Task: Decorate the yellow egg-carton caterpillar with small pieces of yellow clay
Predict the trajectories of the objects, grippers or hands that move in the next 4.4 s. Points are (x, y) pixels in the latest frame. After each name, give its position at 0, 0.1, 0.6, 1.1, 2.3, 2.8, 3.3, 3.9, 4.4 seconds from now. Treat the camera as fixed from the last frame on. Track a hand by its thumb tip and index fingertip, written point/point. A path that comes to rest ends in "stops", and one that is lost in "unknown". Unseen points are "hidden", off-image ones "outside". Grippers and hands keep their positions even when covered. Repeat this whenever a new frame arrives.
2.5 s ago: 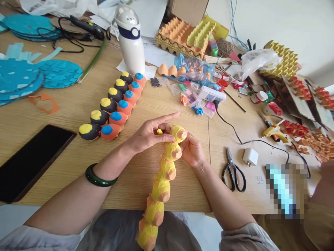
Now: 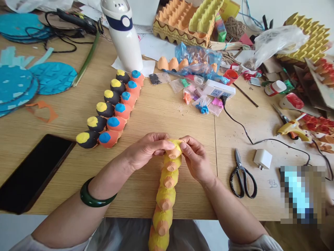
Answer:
yellow egg-carton caterpillar: (166, 191) (166, 192) (166, 194) (165, 195) (164, 198) stops
left hand: (176, 146)/(164, 149) (175, 145)/(164, 149) (177, 143)/(166, 150) (176, 136)/(164, 148) (180, 142)/(168, 151) (176, 132)/(166, 146) (177, 141)/(165, 150) (179, 140)/(167, 151) (177, 136)/(161, 148)
right hand: (181, 142)/(179, 149) (180, 142)/(178, 149) (182, 140)/(178, 149) (185, 137)/(177, 146) (184, 136)/(178, 151) (184, 133)/(175, 145) (179, 137)/(178, 152) (183, 134)/(182, 145) (181, 141)/(180, 150)

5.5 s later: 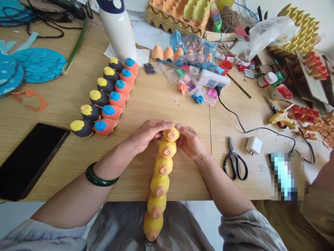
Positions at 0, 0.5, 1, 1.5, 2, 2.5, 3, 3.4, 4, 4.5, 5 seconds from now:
yellow egg-carton caterpillar: (161, 178) (163, 180) (162, 182) (163, 180) (163, 180) (164, 180) (162, 176) (165, 181) (161, 178) (160, 168) (163, 171)
left hand: (177, 121)/(162, 134) (178, 130)/(176, 133) (176, 127)/(170, 137) (173, 116)/(168, 136) (177, 126)/(172, 136) (175, 128)/(170, 136) (179, 126)/(174, 135) (178, 135)/(179, 131) (173, 126)/(174, 123) (173, 123)/(175, 120) (171, 119)/(174, 119)

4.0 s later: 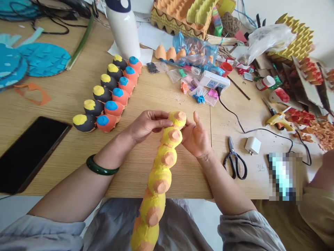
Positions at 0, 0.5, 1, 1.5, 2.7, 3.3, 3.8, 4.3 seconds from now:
yellow egg-carton caterpillar: (162, 174) (160, 163) (163, 167) (156, 167) (162, 168) (167, 166) (179, 166) (180, 165)
left hand: (175, 122)/(176, 120) (175, 120)/(177, 117) (174, 116)/(175, 117) (176, 122)/(177, 117) (174, 125)/(176, 116) (175, 123)/(174, 110) (177, 124)/(176, 114) (178, 126)/(177, 114)
right hand: (191, 110)/(177, 119) (186, 119)/(184, 125) (180, 121)/(177, 122) (176, 127)/(170, 120) (175, 125)/(171, 123) (179, 122)/(177, 120) (180, 122)/(178, 121) (190, 113)/(183, 120)

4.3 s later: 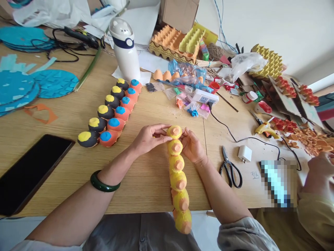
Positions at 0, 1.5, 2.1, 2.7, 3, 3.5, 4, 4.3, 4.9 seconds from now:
yellow egg-carton caterpillar: (178, 176) (170, 168) stops
small piece of yellow clay: hidden (152, 136) (155, 140) (157, 138) (158, 137) (160, 135) (177, 131) (175, 137) (175, 136)
left hand: (175, 139)/(173, 127) (170, 130)/(166, 136) (173, 135)/(171, 139) (161, 122)/(163, 131) (154, 113)/(158, 120) (155, 114)/(174, 117) (168, 124)/(178, 118) (176, 133)/(179, 131) (175, 132)/(182, 129)
right hand: (185, 126)/(179, 133) (175, 136)/(173, 130) (177, 132)/(173, 137) (184, 127)/(180, 134) (177, 129)/(175, 134) (166, 141)/(166, 132) (178, 132)/(173, 134) (179, 132)/(170, 141) (179, 134)/(172, 143)

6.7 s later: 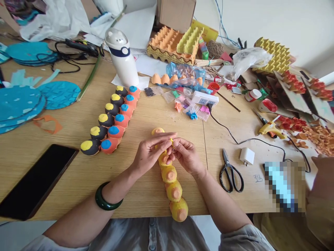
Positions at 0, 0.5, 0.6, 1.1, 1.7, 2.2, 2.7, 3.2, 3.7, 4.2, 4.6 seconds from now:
small piece of yellow clay: (171, 141) (171, 141) (171, 141) (172, 141) (170, 142) (171, 142) (169, 141) (175, 143) (180, 141) (182, 143) (180, 146)
left hand: (171, 141)/(176, 136) (172, 142)/(174, 136) (172, 142)/(174, 137) (172, 143)/(175, 140) (172, 144)/(176, 139) (172, 144)/(175, 138) (169, 141)/(170, 141) (164, 132)/(164, 129) (160, 133)/(161, 128) (163, 144)/(166, 135) (174, 147)/(177, 137)
right hand: (175, 141)/(170, 148) (176, 141)/(170, 150) (176, 140)/(170, 151) (175, 141)/(169, 149) (175, 141)/(170, 150) (175, 140)/(170, 151) (173, 142)/(170, 149) (176, 138)/(172, 139) (180, 134)/(175, 139) (180, 133)/(177, 139) (177, 136)/(167, 133)

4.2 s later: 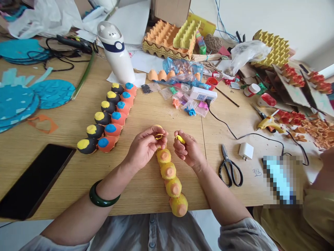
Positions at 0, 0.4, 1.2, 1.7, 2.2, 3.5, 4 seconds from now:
small piece of yellow clay: (181, 139) (178, 142) (170, 138) (174, 136) (176, 142) (171, 138) (173, 142)
left hand: (161, 141)/(163, 131) (172, 143)/(175, 133) (168, 137)/(168, 135) (158, 132)/(162, 119) (159, 129)/(158, 114) (168, 137)/(170, 129) (169, 137)/(169, 137)
right hand: (178, 129)/(175, 136) (175, 133)/(165, 130) (175, 135)/(170, 142) (178, 134)/(173, 132) (174, 135)/(172, 134) (172, 136)/(169, 138) (173, 135)/(170, 146)

